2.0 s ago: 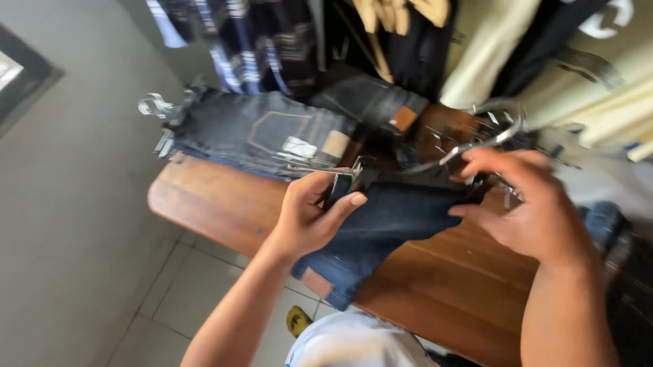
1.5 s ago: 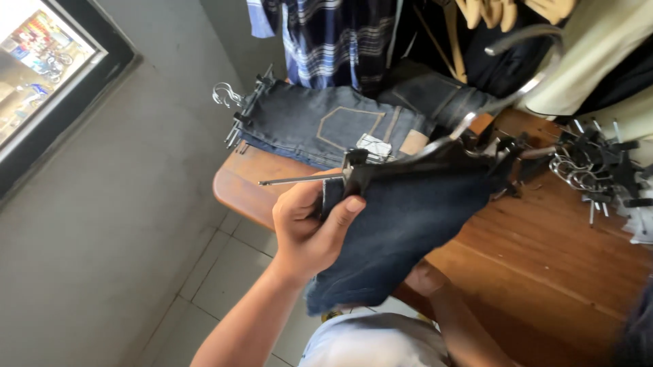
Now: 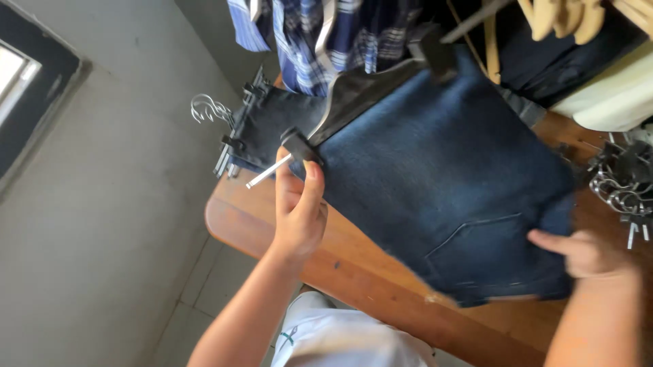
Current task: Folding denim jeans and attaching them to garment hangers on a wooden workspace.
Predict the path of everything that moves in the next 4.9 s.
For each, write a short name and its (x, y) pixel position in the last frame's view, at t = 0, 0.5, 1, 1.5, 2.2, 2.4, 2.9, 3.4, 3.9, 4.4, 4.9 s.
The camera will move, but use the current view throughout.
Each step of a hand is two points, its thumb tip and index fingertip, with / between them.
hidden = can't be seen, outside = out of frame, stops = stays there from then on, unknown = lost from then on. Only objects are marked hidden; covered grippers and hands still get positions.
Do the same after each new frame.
blue jeans on clip hanger: (444, 189) (353, 126) (340, 133) (338, 133) (341, 135) (344, 129) stops
left hand: (317, 169)/(308, 140) (231, 127)/(242, 135) (238, 131)/(240, 140) (233, 136)/(244, 137) (242, 138)/(232, 152) (271, 148)/(260, 147) (288, 104)/(287, 82) (293, 106)/(290, 82) (330, 112)/(323, 84) (324, 126)/(326, 102) (303, 111)/(295, 81)
right hand: (543, 234)/(583, 258) (416, 116)/(430, 127) (382, 124)/(395, 119) (380, 122)/(390, 117) (381, 124)/(394, 120) (363, 118)/(372, 92) (292, 152)/(310, 125) (363, 161)/(386, 139) (347, 103)/(360, 82) (418, 113)/(448, 99) (380, 124)/(400, 98)

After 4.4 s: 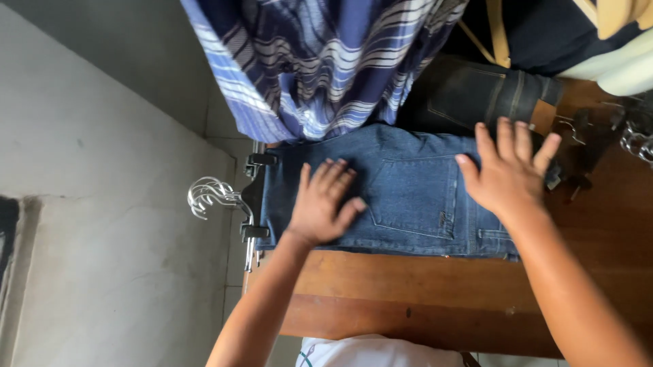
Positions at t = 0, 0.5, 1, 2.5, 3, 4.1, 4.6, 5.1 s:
left hand: (363, 204)/(351, 171) (328, 189)/(310, 160) (307, 180)/(280, 149) (358, 270)/(333, 247) (400, 324)/(383, 298) (460, 365)/(457, 339) outside/(556, 358) outside
right hand: (462, 156)/(485, 128) (426, 183)/(440, 146) (415, 218)/(425, 185) (465, 310)/(479, 283) (508, 347)/(507, 316) outside/(539, 343) outside/(591, 339) outside

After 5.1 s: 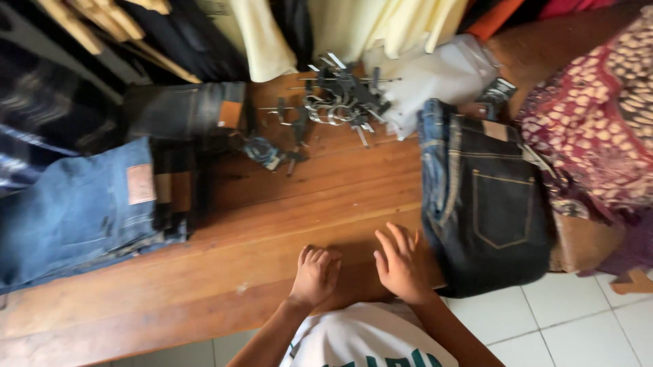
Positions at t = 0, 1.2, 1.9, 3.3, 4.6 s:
charcoal jeans with tan stitching: (500, 204) (435, 213) (356, 229) (189, 292) (236, 271)
left hand: (336, 265)/(338, 257) (385, 221)/(383, 215) (301, 211)/(290, 194) (50, 344)/(53, 330) (200, 285)/(171, 255)
right hand: (377, 255)/(378, 233) (408, 273)/(413, 265) (408, 245)/(422, 230) (220, 225)/(235, 225) (299, 207)/(312, 203)

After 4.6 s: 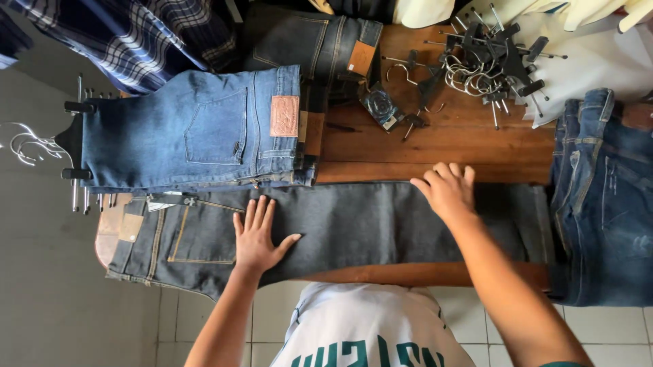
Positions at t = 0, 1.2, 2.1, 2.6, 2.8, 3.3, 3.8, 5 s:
charcoal jeans with tan stitching: (326, 229) (309, 231) (296, 232) (303, 231) stops
left hand: (299, 238)/(273, 201) (374, 251)/(368, 236) (175, 245)/(166, 249) (384, 246)/(389, 224) (376, 248)/(381, 224) (386, 224)/(382, 193) (398, 221)/(387, 190) (395, 220)/(385, 190)
right hand: (414, 180)/(429, 180) (499, 222)/(503, 216) (467, 239)/(485, 221) (457, 237)/(472, 216) (466, 239)/(479, 220) (382, 220)/(377, 193) (441, 209)/(445, 184) (443, 204)/(449, 180)

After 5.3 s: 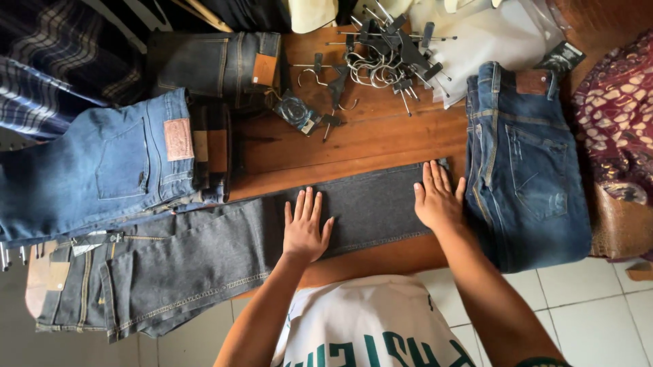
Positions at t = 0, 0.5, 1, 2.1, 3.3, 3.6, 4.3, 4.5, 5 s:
charcoal jeans with tan stitching: (245, 245) (245, 245) (245, 245) (241, 244) (253, 238) (257, 240) stops
left hand: (332, 221)/(319, 194) (328, 232)/(317, 206) (294, 257)/(272, 245) (138, 284)/(100, 285) (232, 228)/(232, 216) (249, 208)/(244, 195) (246, 200)/(243, 201) (249, 201)/(245, 198) (250, 197)/(243, 199)
right hand: (417, 185)/(427, 166) (326, 222)/(327, 198) (315, 229)/(314, 204) (263, 255)/(270, 208) (414, 200)/(423, 213) (451, 187)/(460, 196) (449, 181)/(454, 185) (449, 177)/(455, 181) (448, 171)/(456, 174)

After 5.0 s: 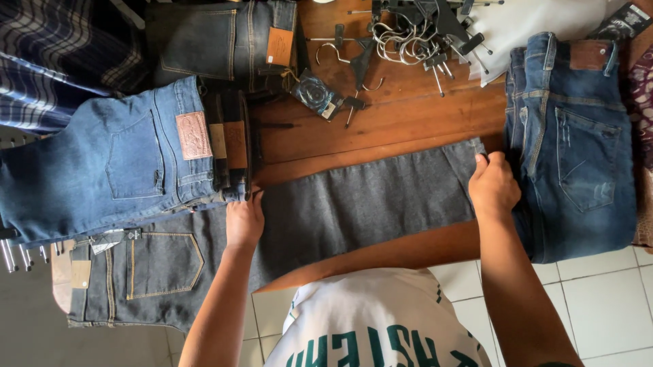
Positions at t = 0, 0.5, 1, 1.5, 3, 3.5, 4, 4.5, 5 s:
charcoal jeans with tan stitching: (278, 230) (279, 228) (277, 230) (276, 232) (276, 232) (276, 232) (285, 227) (299, 224) (290, 223)
left hand: (267, 192)/(260, 193) (268, 194)/(262, 188) (265, 201)/(257, 188) (344, 223)/(333, 195) (354, 208)/(342, 181) (295, 276)/(301, 262) (87, 278)/(68, 278) (87, 257)/(78, 278) (66, 280)/(57, 295)
right hand: (482, 159)/(490, 162) (483, 159)/(491, 164) (476, 159)/(485, 155) (394, 189)/(400, 165) (446, 185)/(456, 159) (437, 177)/(457, 159) (305, 216)/(310, 191) (300, 209)/(308, 186) (300, 206)/(308, 183)

